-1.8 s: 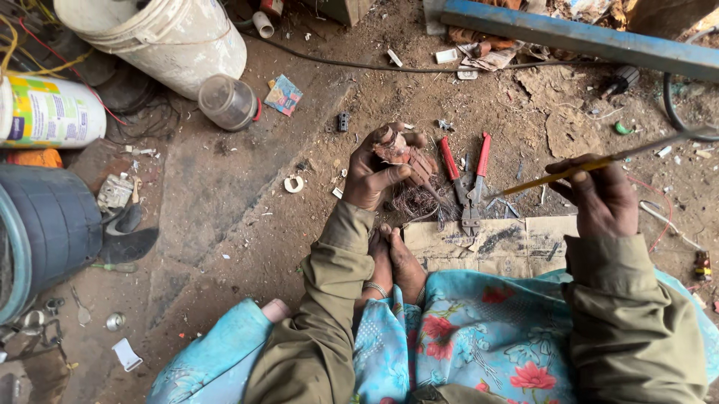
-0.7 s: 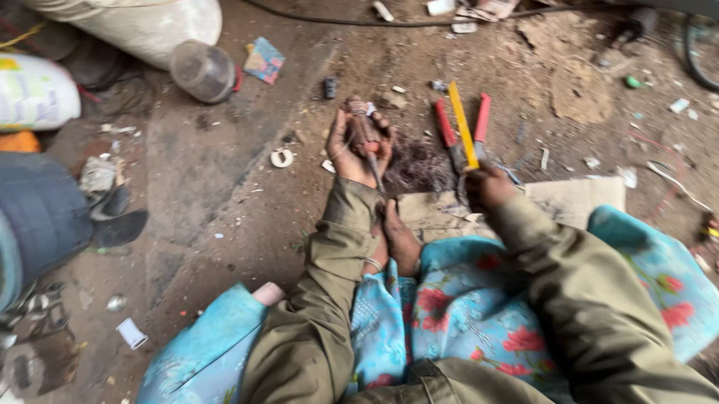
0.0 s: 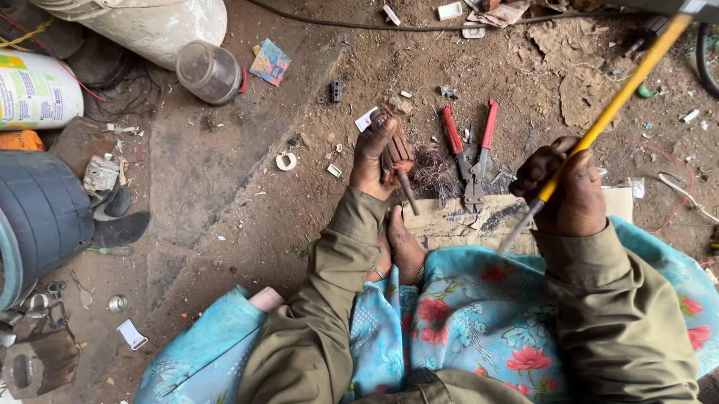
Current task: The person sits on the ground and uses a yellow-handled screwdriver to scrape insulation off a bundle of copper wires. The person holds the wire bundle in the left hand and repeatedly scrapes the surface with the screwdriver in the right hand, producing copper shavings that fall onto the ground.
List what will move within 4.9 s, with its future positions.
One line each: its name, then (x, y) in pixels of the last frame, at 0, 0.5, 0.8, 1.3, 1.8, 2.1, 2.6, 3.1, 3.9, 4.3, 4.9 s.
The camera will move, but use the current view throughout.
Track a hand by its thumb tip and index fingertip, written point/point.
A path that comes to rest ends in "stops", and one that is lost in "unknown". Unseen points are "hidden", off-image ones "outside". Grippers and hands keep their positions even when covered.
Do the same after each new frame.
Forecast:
motor armature with copper wire windings: (395, 151) (401, 156) (409, 159) (375, 149) (342, 152) (331, 145) (332, 146) (383, 150) (350, 146) (360, 147) (461, 173)
yellow-handled screwdriver-like blade tool: (612, 110) (595, 154) (596, 156) (516, 144) (460, 188) (446, 190) (420, 189) (445, 176) (445, 186) (467, 167) (527, 140)
left hand: (389, 127)/(394, 135) (403, 129)/(406, 140) (408, 132)/(409, 134) (367, 121)/(379, 119) (324, 120)/(329, 123) (297, 120)/(291, 117) (300, 128)/(293, 132) (367, 144)/(332, 134) (335, 141)/(306, 138) (326, 126)/(329, 127) (440, 157)/(453, 173)
right hand: (584, 159)/(559, 155) (537, 160)/(533, 156) (526, 162)/(525, 156) (534, 178)/(530, 178) (486, 205)/(487, 193) (476, 206)/(476, 195) (443, 212)/(443, 199) (448, 194)/(449, 194) (450, 222)/(447, 210) (452, 206)/(468, 196) (506, 176)/(502, 177)

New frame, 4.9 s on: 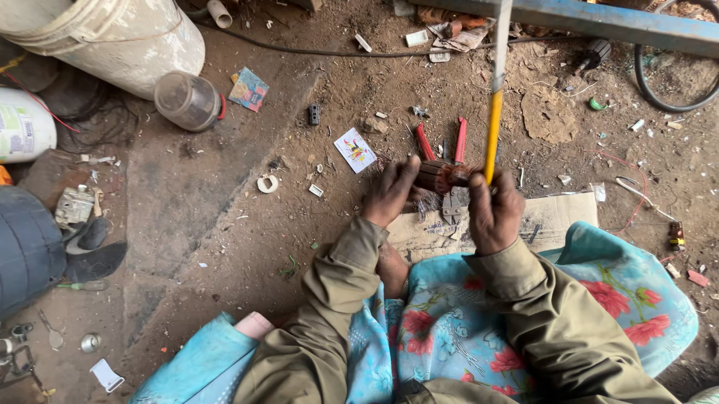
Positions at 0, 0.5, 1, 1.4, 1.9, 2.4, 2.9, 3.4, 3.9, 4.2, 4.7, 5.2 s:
motor armature with copper wire windings: (434, 176) (416, 195) (342, 179) (335, 176) (329, 182) (327, 173) (325, 176) (327, 185) (332, 167) (318, 161) (414, 177) (396, 189)
yellow-handled screwdriver-like blade tool: (492, 141) (484, 124) (465, 189) (453, 195) (438, 198) (424, 197) (438, 192) (432, 203) (419, 188) (437, 182) (431, 156) (415, 180)
left hand: (413, 163)/(426, 178) (436, 189)/(439, 169) (313, 144)/(352, 156) (303, 139)/(346, 148) (298, 141)/(332, 162) (275, 148)/(322, 147) (291, 139)/(336, 153) (296, 141)/(340, 167) (285, 137)/(321, 147) (272, 143)/(313, 145) (380, 161)/(412, 154) (360, 164)/(380, 164)
right hand: (476, 177)/(473, 178) (480, 166)/(469, 172) (494, 210)/(494, 193) (483, 215)/(485, 198) (465, 216)/(467, 198) (447, 214)/(450, 200) (463, 208)/(465, 192) (455, 213)/(457, 198) (436, 202)/(436, 191) (461, 202)/(461, 189) (412, 200)/(427, 170) (420, 214)/(426, 188)

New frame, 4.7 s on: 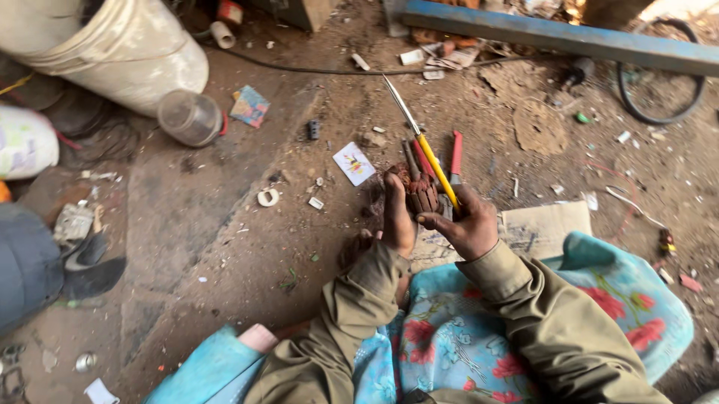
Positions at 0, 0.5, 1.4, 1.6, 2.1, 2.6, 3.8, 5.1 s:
motor armature with copper wire windings: (422, 194) (405, 206) (318, 196) (320, 197) (328, 196) (328, 193) (342, 225) (354, 223)
yellow-handled screwdriver-like blade tool: (439, 174) (424, 197) (435, 228) (439, 228) (432, 233) (425, 233) (445, 233) (486, 236)
left hand: (390, 179)/(420, 172) (370, 182)/(389, 182) (295, 202)/(321, 179) (300, 198)/(328, 179) (327, 191)/(337, 167) (322, 186)/(335, 165) (280, 215)/(347, 195) (347, 208)/(361, 203)
right hand: (422, 217)/(436, 187) (430, 230)/(434, 205) (460, 245)/(461, 230) (465, 247)/(465, 234) (455, 252)/(461, 250) (448, 253)/(457, 255) (466, 238)/(469, 234) (510, 247)/(516, 233)

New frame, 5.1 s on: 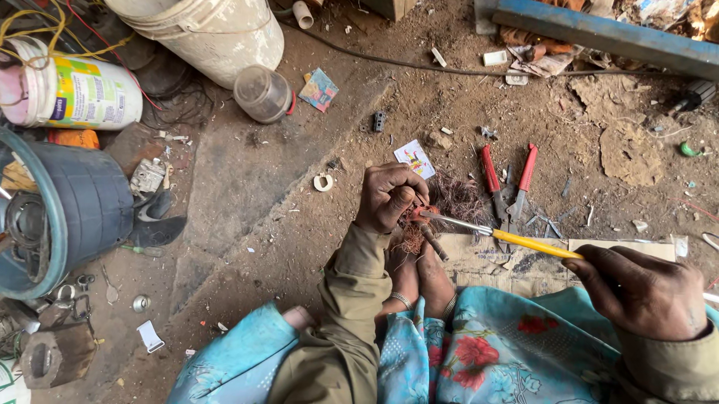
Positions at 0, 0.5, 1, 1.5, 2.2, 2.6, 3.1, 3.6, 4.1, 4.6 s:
motor armature with copper wire windings: (411, 211) (413, 215) (415, 221) (406, 208) (416, 214) (426, 192) (436, 166) (418, 187) stops
yellow-handled screwdriver-like blade tool: (547, 249) (559, 251) (562, 246) (518, 247) (535, 249) (526, 229) (547, 221) (526, 234) stops
left hand: (410, 195)/(420, 193) (433, 204)/(418, 200) (435, 208)/(416, 205) (387, 192)/(414, 189) (425, 199)/(415, 194) (400, 163)/(420, 168) (413, 160)/(439, 161) (386, 140)/(414, 168) (388, 151)/(414, 168) (407, 156)/(418, 170)
right hand: (573, 265)/(583, 251) (585, 266)/(598, 259) (580, 259)/(608, 260) (538, 265)/(541, 256) (558, 264)/(567, 255) (545, 249)/(547, 249) (552, 241)/(556, 243) (540, 252)/(545, 246) (540, 255)/(546, 243) (544, 258)/(554, 246)

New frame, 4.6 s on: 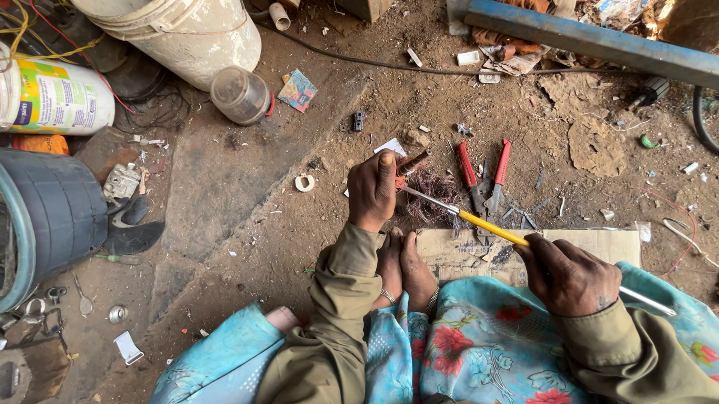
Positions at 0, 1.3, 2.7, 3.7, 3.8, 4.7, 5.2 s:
yellow-handled screwdriver-like blade tool: (502, 233) (489, 214) (496, 233) (472, 239) (470, 238) (489, 230) (475, 230)
left hand: (386, 155)/(398, 170) (370, 150)/(399, 156) (354, 158)/(391, 169) (360, 165)/(382, 181) (358, 164)/(382, 180) (357, 163)/(393, 174) (360, 165)/(386, 174)
right hand: (521, 252)/(530, 240) (508, 234)/(509, 225) (514, 253)/(516, 245) (493, 255)/(499, 266) (491, 255)/(497, 266) (507, 247)/(520, 252) (486, 247)/(500, 255)

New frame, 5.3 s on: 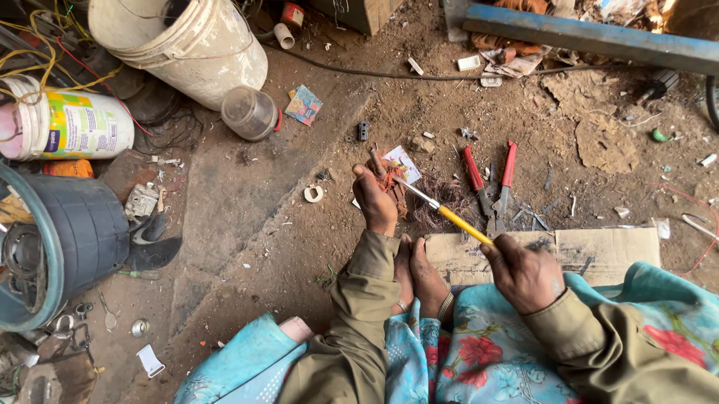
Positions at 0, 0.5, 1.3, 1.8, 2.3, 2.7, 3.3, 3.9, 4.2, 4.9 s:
motor armature with copper wire windings: (391, 185) (398, 185) (388, 184) (373, 181) (418, 188) (371, 183) (383, 183) (383, 187) (387, 188) (396, 193)
yellow-handled screwdriver-like blade tool: (472, 231) (501, 215) (480, 237) (447, 240) (427, 207) (478, 238) (466, 247) (478, 240) (477, 240) (449, 238)
left hand: (352, 170)/(381, 177) (364, 170)/(390, 165) (361, 174)/(386, 180) (332, 177)/(368, 176) (376, 176)/(403, 171) (334, 171)/(361, 167) (352, 177)/(376, 187) (345, 171)/(377, 166) (350, 171)/(378, 179) (366, 182)/(395, 179)
right hand: (487, 248)/(496, 252) (516, 237)/(518, 241) (493, 253)/(503, 258) (458, 257)/(467, 267) (437, 241)/(436, 248) (499, 259)/(506, 264) (485, 263)/(493, 287) (498, 257)/(510, 264) (494, 257)/(507, 263) (466, 254)/(468, 262)

